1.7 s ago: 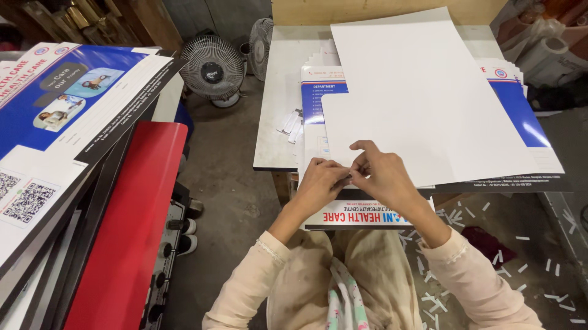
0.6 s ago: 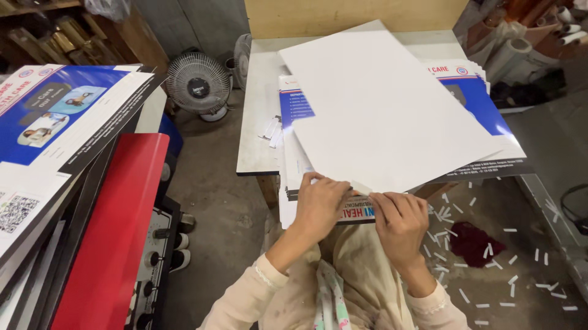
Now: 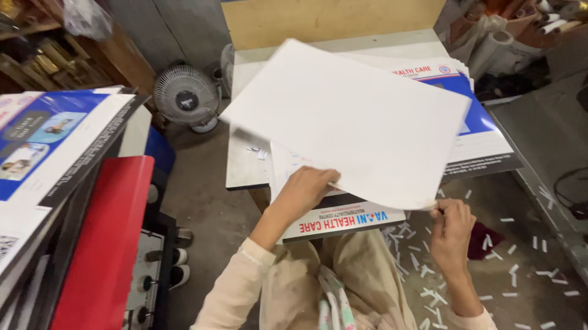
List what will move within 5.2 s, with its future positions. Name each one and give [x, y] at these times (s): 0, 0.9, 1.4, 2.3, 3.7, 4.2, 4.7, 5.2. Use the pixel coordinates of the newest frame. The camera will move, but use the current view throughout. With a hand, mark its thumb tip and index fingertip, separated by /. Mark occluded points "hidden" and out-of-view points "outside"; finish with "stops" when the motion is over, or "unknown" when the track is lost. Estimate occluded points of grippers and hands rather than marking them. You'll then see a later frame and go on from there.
printed blue and white health care folder sheet: [354, 124] [297, 123] [312, 121] [95, 96] outside outside outside outside
left hand: [330, 186]/[334, 178] [326, 162]/[320, 139] [306, 161]/[303, 139] [157, 201]/[163, 178] outside outside outside [295, 269]/[269, 240]
right hand: [434, 210]/[435, 207] [335, 214]/[350, 161] [390, 215]/[389, 184] [216, 183]/[195, 156] [12, 292]/outside outside [76, 284]/[14, 282] [349, 234]/[333, 204]

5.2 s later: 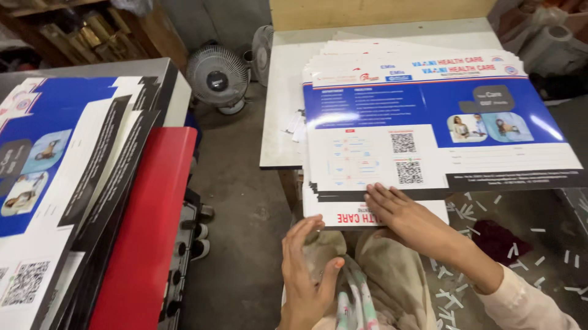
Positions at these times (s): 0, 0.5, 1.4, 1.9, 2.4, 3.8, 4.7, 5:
printed blue and white health care folder sheet: [427, 128] [461, 76] [320, 123] [325, 128] [440, 116] [433, 104] stops
left hand: [337, 258]/[311, 227] [417, 178]/[420, 142] [371, 163]/[361, 136] [346, 173]/[335, 148] [330, 108]/[325, 75] [361, 183]/[366, 175] stops
right hand: [383, 228]/[370, 197] [528, 180]/[508, 154] [382, 157]/[379, 134] [463, 178]/[468, 168] [409, 228]/[401, 219] [372, 182]/[384, 155] [366, 182]/[370, 151] [366, 179]/[368, 152]

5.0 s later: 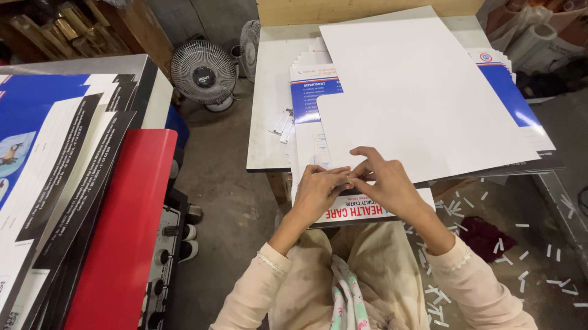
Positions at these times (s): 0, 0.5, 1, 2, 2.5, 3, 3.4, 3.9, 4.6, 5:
printed blue and white health care folder sheet: [418, 101] [417, 101] [414, 101] [420, 113] [422, 118] [299, 116] [326, 110] [307, 118] [312, 118] [350, 130]
left hand: [346, 185]/[351, 179] [346, 186]/[352, 181] [341, 190]/[353, 176] [352, 189]/[346, 188] [375, 204]/[369, 206] [396, 212]/[394, 210] [335, 180]/[325, 161] [339, 162]/[320, 140] [336, 163]/[327, 137] [351, 176]/[343, 146]
right hand: [351, 180]/[352, 153] [352, 180]/[353, 155] [352, 180]/[352, 158] [441, 208]/[439, 211] [396, 211]/[400, 200] [406, 204]/[421, 185] [421, 190]/[430, 177] [428, 178]/[436, 167] [400, 200]/[429, 161] [404, 236]/[401, 223]

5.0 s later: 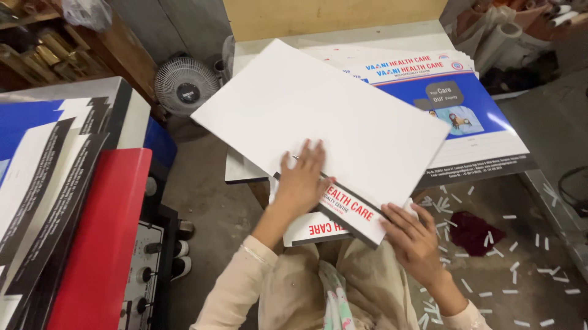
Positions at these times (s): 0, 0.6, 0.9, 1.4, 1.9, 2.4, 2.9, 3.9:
printed blue and white health care folder sheet: [322, 133] [326, 137] [325, 139] [323, 147] outside outside outside outside
printed blue and white health care folder sheet: [450, 124] [450, 124] [450, 124] [450, 124] [450, 124] [450, 124] [450, 124] [281, 90]
left hand: [331, 178]/[321, 149] [362, 249]/[357, 215] [349, 234]/[339, 226] [342, 245]/[329, 226] [119, 237]/[122, 208] outside [190, 321]/[178, 285] [344, 190]/[365, 166]
right hand: [385, 234]/[381, 221] [371, 223]/[363, 223] [359, 227]/[356, 228] [362, 222]/[351, 220] [204, 207]/[170, 181] outside [325, 250]/[305, 185] [425, 182]/[419, 183]

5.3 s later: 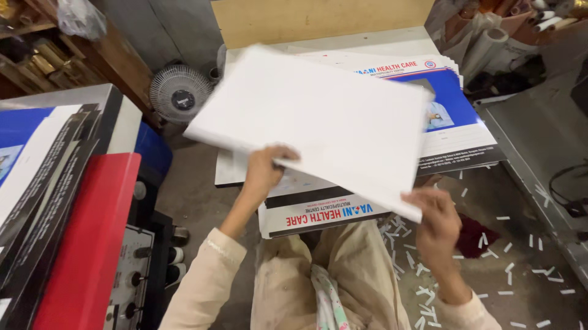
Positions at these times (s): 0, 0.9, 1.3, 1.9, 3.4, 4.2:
printed blue and white health care folder sheet: [317, 124] [360, 105] [360, 107] [359, 112] [356, 109] [354, 119]
left hand: [289, 164]/[296, 154] [310, 197]/[303, 175] [307, 199]/[305, 147] [314, 191]/[316, 185] [316, 192]/[319, 183] [329, 197]/[324, 191]
right hand: [416, 211]/[406, 197] [320, 193]/[317, 180] [321, 197]/[319, 184] [321, 187]/[317, 181] [318, 187]/[320, 184] [354, 209]/[356, 202]

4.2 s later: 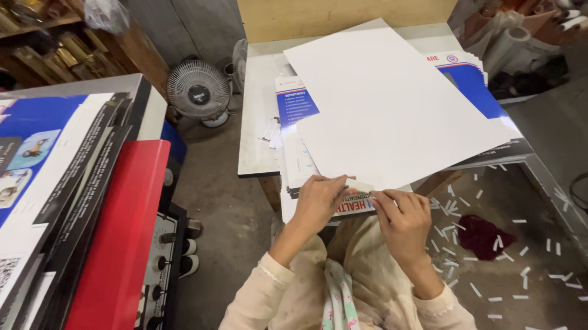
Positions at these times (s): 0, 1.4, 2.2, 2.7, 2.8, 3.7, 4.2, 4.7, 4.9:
printed blue and white health care folder sheet: [386, 110] [304, 123] [316, 117] [299, 100] [259, 55] outside stops
printed blue and white health care folder sheet: [478, 101] [478, 101] [478, 101] [478, 101] [478, 101] [478, 101] [478, 101] [412, 68] [336, 70]
left hand: [353, 190]/[348, 184] [321, 158]/[312, 135] [341, 181]/[337, 154] [294, 151]/[301, 148] [229, 147]/[237, 146] [205, 260]/[184, 234] [275, 228]/[263, 207] [412, 162]/[407, 124] [356, 159]/[390, 130]
right hand: [379, 203]/[381, 196] [327, 199]/[343, 148] [407, 192]/[405, 187] [313, 176]/[323, 147] [268, 191]/[270, 141] [208, 210]/[175, 175] [348, 223]/[335, 193] [536, 157]/[517, 120] [472, 163]/[452, 163]

